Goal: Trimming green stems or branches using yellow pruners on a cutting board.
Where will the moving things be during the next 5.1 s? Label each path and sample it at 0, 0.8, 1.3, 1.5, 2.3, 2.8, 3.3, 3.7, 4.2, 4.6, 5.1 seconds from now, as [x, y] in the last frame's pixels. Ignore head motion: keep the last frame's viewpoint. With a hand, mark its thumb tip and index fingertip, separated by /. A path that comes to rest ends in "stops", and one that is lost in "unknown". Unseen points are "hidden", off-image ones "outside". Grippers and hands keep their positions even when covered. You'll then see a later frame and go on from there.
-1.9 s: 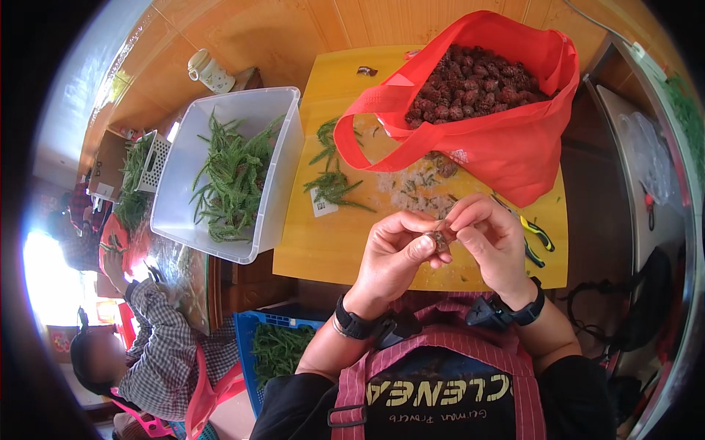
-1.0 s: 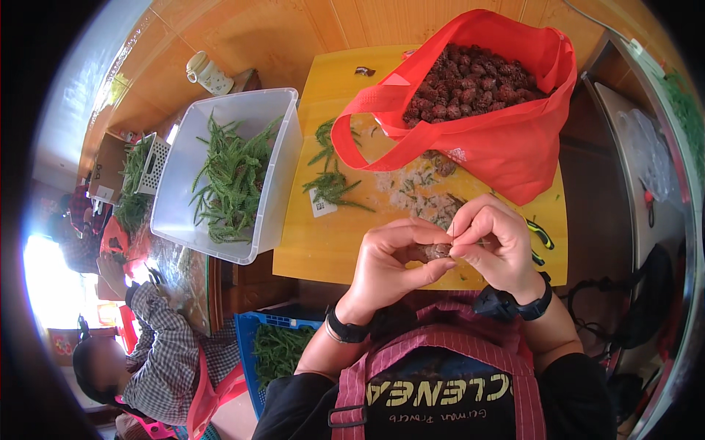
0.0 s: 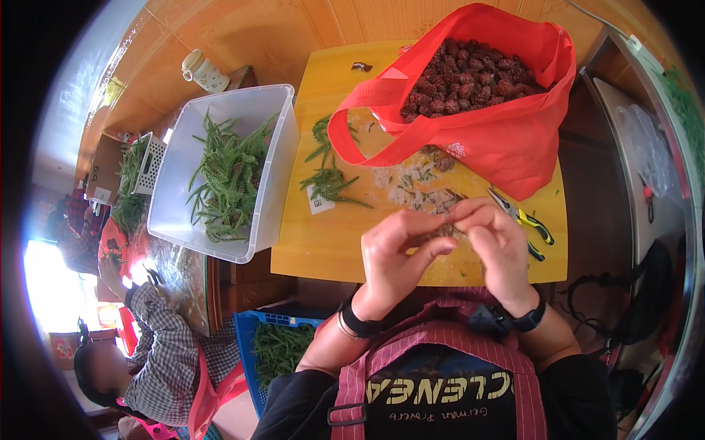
small brown pine cone with wire: [443, 231] [409, 227] [419, 242] [420, 245] [424, 229] [424, 223] [429, 219] [412, 213] [440, 234] [452, 225] [471, 222]
yellow and black pliers: [524, 221] [534, 223] [498, 241] [492, 240] [492, 236] [496, 233] [497, 232] [519, 218] [494, 195] stops
left hand: [450, 243]/[439, 221] [388, 217]/[417, 207] [397, 228]/[427, 221] [398, 229]/[426, 225] [423, 232]/[422, 219] [425, 229]/[423, 210] [428, 227]/[423, 212] [417, 225]/[404, 207] [441, 248]/[425, 238] [438, 296]/[418, 272] outside
right hand: [476, 233]/[470, 232] [542, 239]/[546, 221] [510, 265]/[516, 254] [505, 262]/[509, 251] [507, 258]/[520, 248] [511, 253]/[526, 246] [512, 253]/[525, 246] [522, 244]/[535, 237] [494, 248]/[492, 217] [466, 226]/[455, 203] [480, 224]/[475, 202]

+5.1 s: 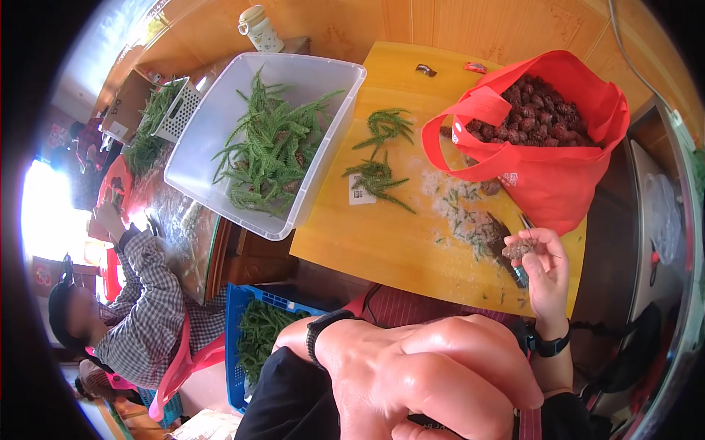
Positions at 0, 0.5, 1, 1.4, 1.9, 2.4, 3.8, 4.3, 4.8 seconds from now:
small brown pine cone with wire: [517, 250] [516, 254] [521, 260] [523, 252] [521, 253] [526, 252] [539, 278] stops
looped green fir sprig bundle: [387, 126] [387, 126] [399, 119] [445, 201] [477, 245] [490, 256] [505, 259] [499, 261] [493, 271]
left hand: outside [404, 155]/[402, 145] [404, 140]/[397, 133] [429, 202]/[431, 176] [453, 237]/[461, 223] [471, 259]/[476, 227] [512, 298]/[506, 189] [503, 275]/[493, 200] [494, 273]/[489, 263]
right hand: [525, 254]/[524, 232] [523, 257]/[522, 236] [527, 263]/[525, 244] [533, 248]/[525, 237] [505, 258]/[508, 251] [505, 251]/[521, 248] [511, 274]/[517, 247] [505, 282]/[516, 256] [504, 278]/[522, 260]

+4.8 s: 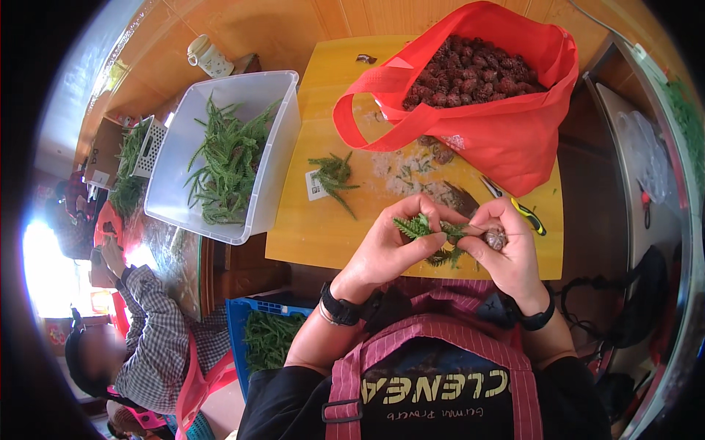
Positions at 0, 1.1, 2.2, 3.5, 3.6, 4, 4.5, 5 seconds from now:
small brown pine cone with wire: [495, 238] [497, 230] [515, 230] [460, 220] [460, 219] [456, 222] [451, 216] [447, 215]
looped green fir sprig bundle: [438, 236] [440, 234] [431, 217] [429, 218] [428, 218] [425, 219] [431, 212] [431, 212]
left hand: [443, 239]/[435, 230] [443, 234]/[449, 208] [426, 209]/[420, 196] [439, 213]/[436, 205] [439, 214]/[437, 206] [436, 216]/[433, 211] [433, 212]/[427, 203] [432, 210]/[428, 202]
right hand: [460, 243]/[475, 220] [469, 234]/[479, 218] [501, 238]/[502, 222] [448, 235]/[467, 191] [447, 236]/[461, 195] [449, 237]/[453, 197] [448, 231]/[462, 212] [445, 229]/[458, 213]

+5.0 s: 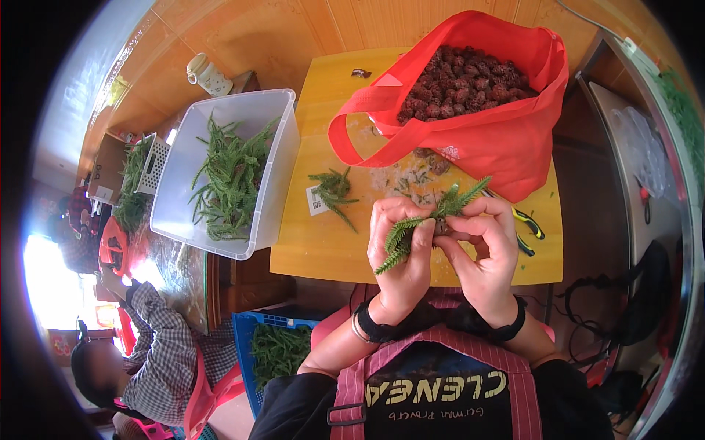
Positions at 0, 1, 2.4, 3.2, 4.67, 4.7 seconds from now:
looped green fir sprig bundle: [427, 223] [428, 224] [433, 245] [446, 219] [430, 237] [429, 237]
left hand: [428, 221]/[424, 214] [429, 218]/[428, 207] [433, 254]/[433, 241] [448, 227]/[450, 214] [438, 236]/[433, 226] [436, 235]/[432, 225]
right hand: [442, 239]/[453, 223] [446, 234]/[454, 223] [456, 255]/[453, 213] [456, 217]/[468, 209] [499, 217]/[502, 178] [507, 220]/[509, 184]

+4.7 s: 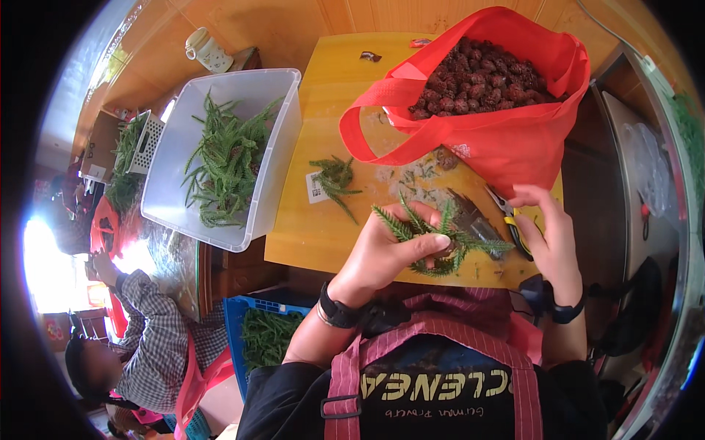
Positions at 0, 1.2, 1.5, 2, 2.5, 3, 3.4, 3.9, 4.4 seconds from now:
small brown pine cone with wire: hidden [428, 259] [426, 266] [435, 248] [429, 236] [425, 256] [429, 259] [431, 244] [427, 254]
yellow and black pliers: [512, 217] [514, 246] [508, 249] [512, 241] [507, 242] [503, 245] [502, 246] [510, 243] [493, 209]
looped green fir sprig bundle: [438, 240] [426, 256] [425, 260] [426, 239] [420, 229] [425, 250] [428, 252] [420, 234] [426, 248]
left hand: [446, 239]/[442, 227] [433, 242]/[438, 233] [432, 248]/[437, 237] [443, 232]/[439, 219] [430, 225]/[425, 207] [424, 234]/[429, 221] [433, 239]/[441, 226] [432, 226]/[428, 217] [431, 234]/[440, 227]
right hand: [516, 227]/[522, 192] [520, 272]/[535, 260] [516, 273]/[537, 257] [515, 264]/[540, 252] [520, 273]/[525, 257] [514, 277]/[514, 256] [507, 273]/[526, 256] [521, 277]/[529, 255] [509, 230]/[515, 222]

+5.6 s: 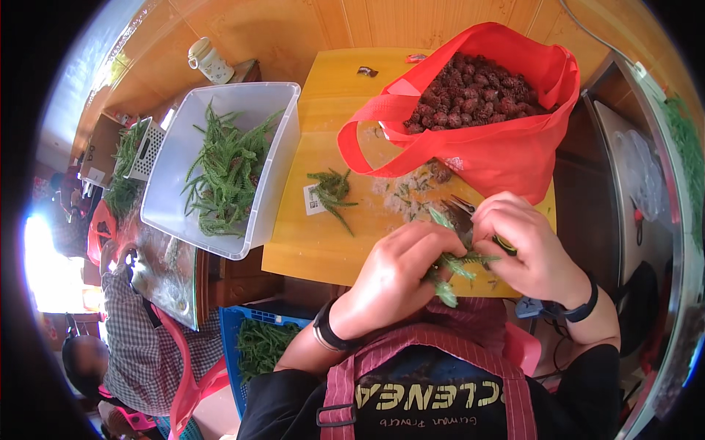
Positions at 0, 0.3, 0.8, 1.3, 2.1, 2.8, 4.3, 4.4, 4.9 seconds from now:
yellow and black pliers: [485, 225] [485, 225] [485, 225] [485, 225] [485, 225] [485, 225] [493, 239] [487, 244] [480, 239]
looped green fir sprig bundle: [449, 264] [439, 271] [443, 272] [443, 269] [444, 270] [446, 270] [429, 240] [428, 242] [435, 244]
left hand: [451, 256]/[452, 244] [455, 268]/[452, 256] [454, 270]/[452, 258] [456, 262]/[454, 250] [452, 270]/[452, 256] [459, 269]/[456, 256] [440, 240]/[433, 231] [443, 240]/[436, 232] [449, 245]/[441, 236]
right hand: [480, 257]/[482, 242] [480, 259]/[489, 243] [486, 255]/[493, 243] [483, 258]/[496, 242] [492, 255]/[498, 247] [491, 256]/[503, 247] [503, 263]/[496, 273] [497, 270]/[487, 274] [489, 268]/[479, 275]

